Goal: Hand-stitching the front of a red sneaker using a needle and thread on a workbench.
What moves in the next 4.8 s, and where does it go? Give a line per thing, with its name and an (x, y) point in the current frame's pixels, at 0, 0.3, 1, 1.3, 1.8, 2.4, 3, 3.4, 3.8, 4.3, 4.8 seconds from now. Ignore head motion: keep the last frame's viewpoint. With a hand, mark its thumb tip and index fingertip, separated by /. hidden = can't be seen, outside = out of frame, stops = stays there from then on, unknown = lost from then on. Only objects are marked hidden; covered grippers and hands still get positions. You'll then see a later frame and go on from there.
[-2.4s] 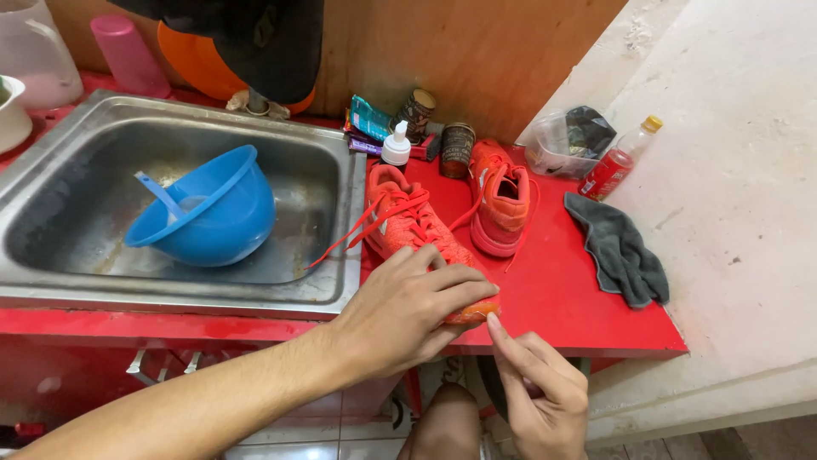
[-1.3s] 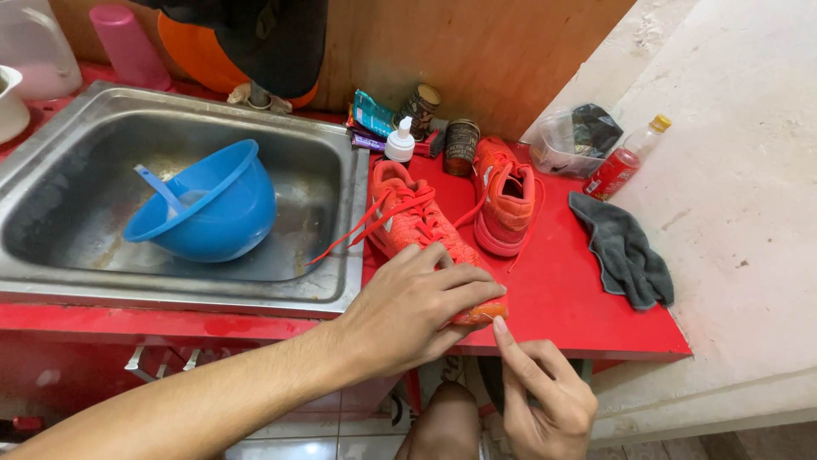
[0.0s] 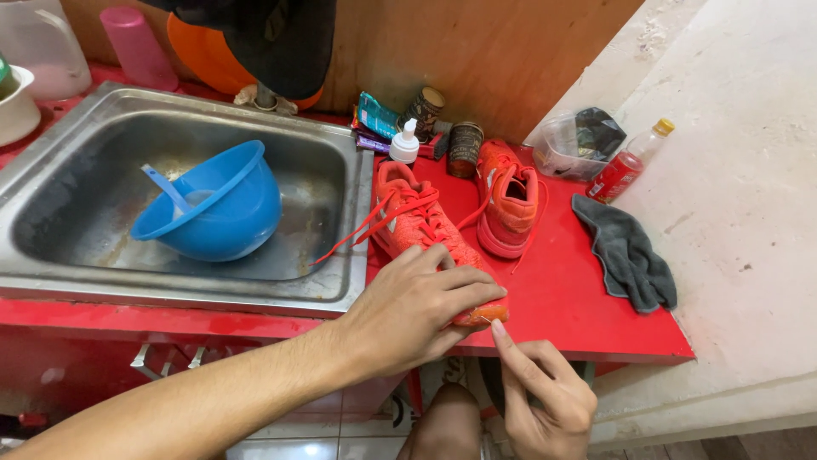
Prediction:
thin metal needle tool: (489, 321) (489, 324) (489, 332) (482, 331) (485, 331) (487, 333) (509, 356) (525, 373) (507, 360) (475, 331) (476, 330)
right hand: (505, 348)/(499, 326) (506, 350)/(500, 328) (505, 349)/(498, 337) (501, 352)/(490, 336) (502, 353)/(494, 336) (508, 351)/(497, 336) (544, 338)/(540, 328) (501, 358)/(490, 348) (500, 357)/(483, 345) (501, 351)/(485, 337) (497, 348)/(488, 336)

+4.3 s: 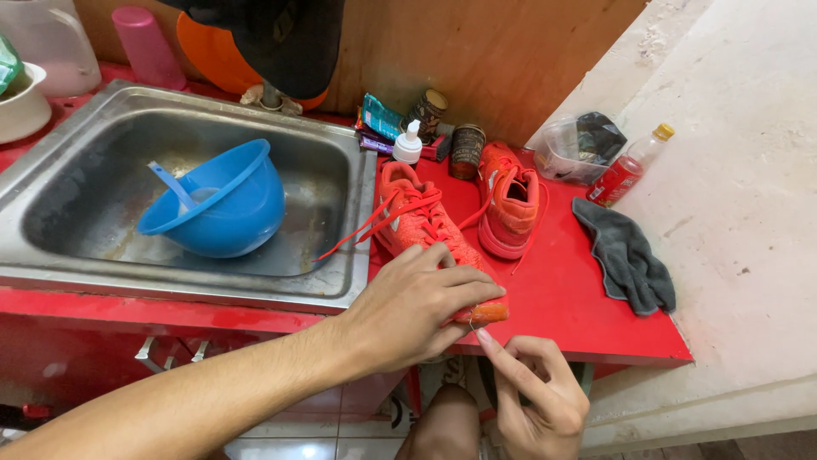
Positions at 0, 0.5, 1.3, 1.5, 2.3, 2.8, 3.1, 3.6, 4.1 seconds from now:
red sneaker: (431, 238) (431, 237) (428, 250) (428, 252) (428, 254) (428, 255) (428, 254) (427, 251) (420, 250)
thin metal needle tool: (476, 328) (476, 327) (484, 339) (481, 340) (529, 365) (533, 366) (485, 348) (495, 342) (480, 352)
left hand: (471, 321)/(501, 292) (465, 322)/(499, 290) (467, 341)/(490, 314) (469, 345)/(489, 323) (461, 347)/(482, 331) (462, 351)/(482, 329) (457, 352)/(480, 334) (450, 346)/(476, 327) (437, 347)/(461, 331)
right hand: (501, 348)/(486, 334) (498, 345)/(488, 333) (504, 357)/(491, 342) (511, 361)/(491, 342) (524, 358)/(490, 344) (522, 362)/(486, 343) (519, 365)/(491, 346) (522, 360)/(501, 342) (459, 357)/(454, 337)

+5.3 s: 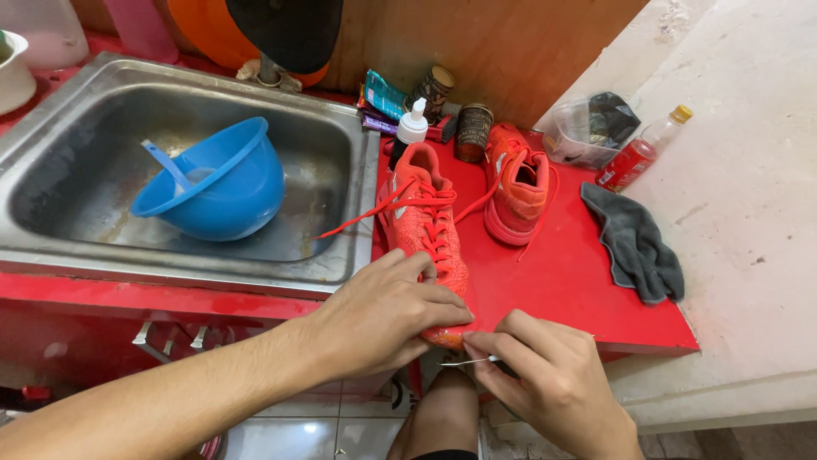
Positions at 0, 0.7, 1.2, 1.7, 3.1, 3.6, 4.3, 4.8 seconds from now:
thin metal needle tool: (477, 360) (494, 329) (481, 339) (485, 342) (493, 335) (468, 344) stops
left hand: (446, 338)/(468, 320) (445, 336)/(470, 316) (438, 335)/(458, 325) (440, 334)/(459, 322) (433, 334)/(458, 320) (433, 337)/(447, 325) (425, 338)/(447, 324) (424, 336)/(450, 320)
right hand: (471, 344)/(475, 339) (476, 335)/(477, 323) (469, 340)/(466, 331) (467, 341)/(465, 331) (468, 336)/(455, 327) (461, 337)/(456, 327) (464, 337)/(457, 330) (463, 336)/(458, 324)

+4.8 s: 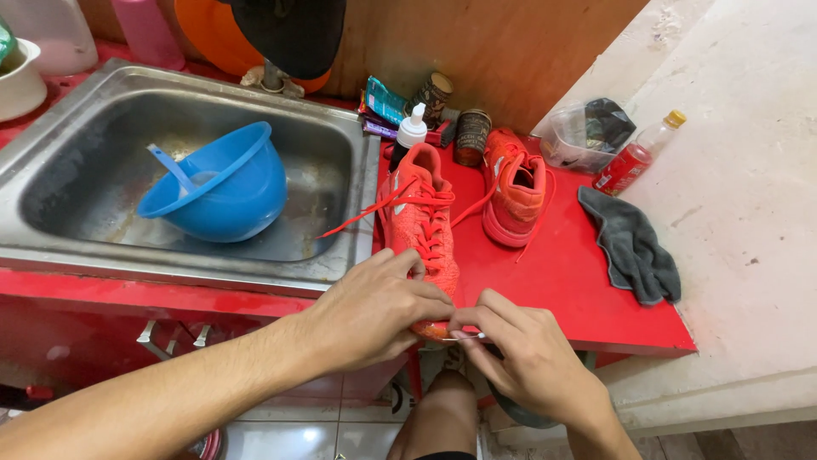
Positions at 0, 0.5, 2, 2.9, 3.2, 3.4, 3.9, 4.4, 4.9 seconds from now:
thin metal needle tool: (468, 336) (465, 332) (480, 323) (488, 327) (488, 348) stops
left hand: (422, 335)/(448, 319) (422, 335)/(444, 324) (426, 336)/(450, 319) (434, 327)/(452, 311) (438, 324)/(456, 311) stops

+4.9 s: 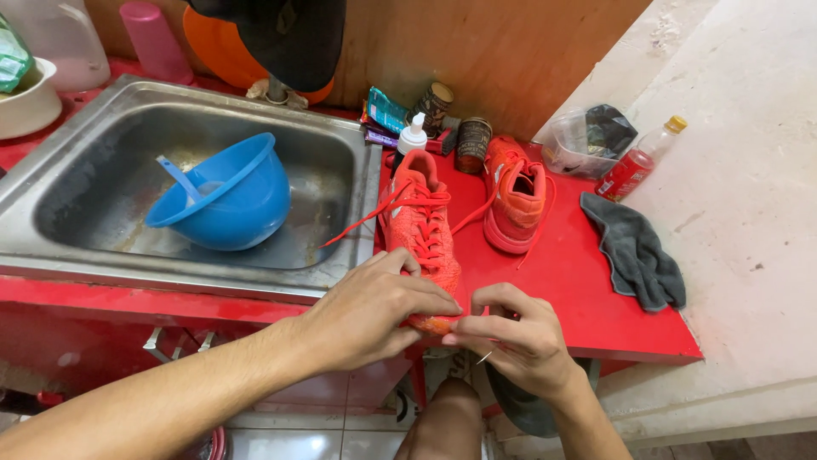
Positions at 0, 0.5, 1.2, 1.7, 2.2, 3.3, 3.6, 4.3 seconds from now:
thin metal needle tool: (485, 356) (483, 357) (486, 353) (464, 346) (468, 346) (475, 332) (477, 348) (486, 350)
left hand: (435, 329)/(458, 315) (438, 333)/(451, 316) (434, 369)/(443, 331) (427, 360)/(430, 330) (423, 360)/(427, 318) (408, 360)/(428, 322) (416, 359)/(433, 322) (405, 323)/(420, 310)
right hand: (449, 339)/(457, 327) (450, 343)/(456, 325) (446, 359)/(451, 329) (438, 354)/(446, 331) (440, 347)/(443, 343) (458, 334)/(457, 330) (438, 357)/(447, 334) (444, 352)/(453, 330)

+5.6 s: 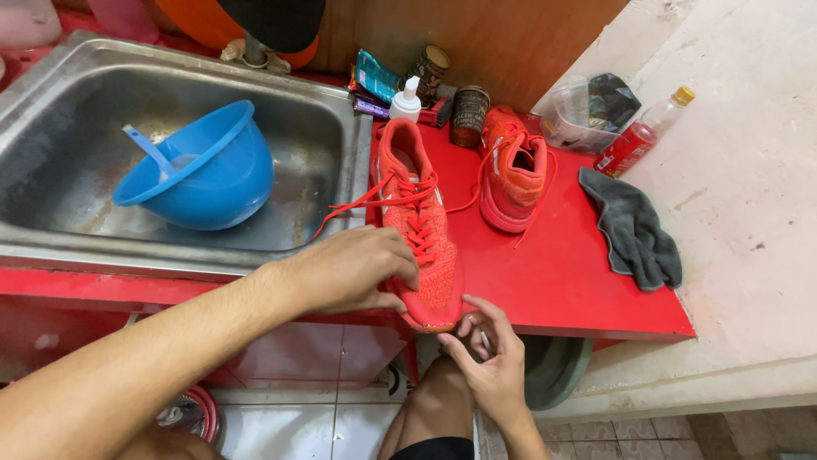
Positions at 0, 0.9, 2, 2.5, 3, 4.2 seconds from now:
red sneaker: (417, 225) (413, 230) (429, 269) (425, 262) (422, 265) (419, 256)
thin metal needle tool: (485, 341) (434, 342) (467, 320) (474, 302) (481, 286) (479, 275)
left hand: (401, 317)/(402, 293) (423, 185)/(421, 193) (465, 245)/(457, 240) (447, 264)/(437, 228) (450, 275)/(454, 231) (433, 286)/(462, 203)
right hand: (442, 337)/(463, 297) (414, 342)/(421, 308) (438, 328)/(461, 289) (446, 303)/(479, 247) (442, 311)/(473, 252) (447, 298)/(476, 250)

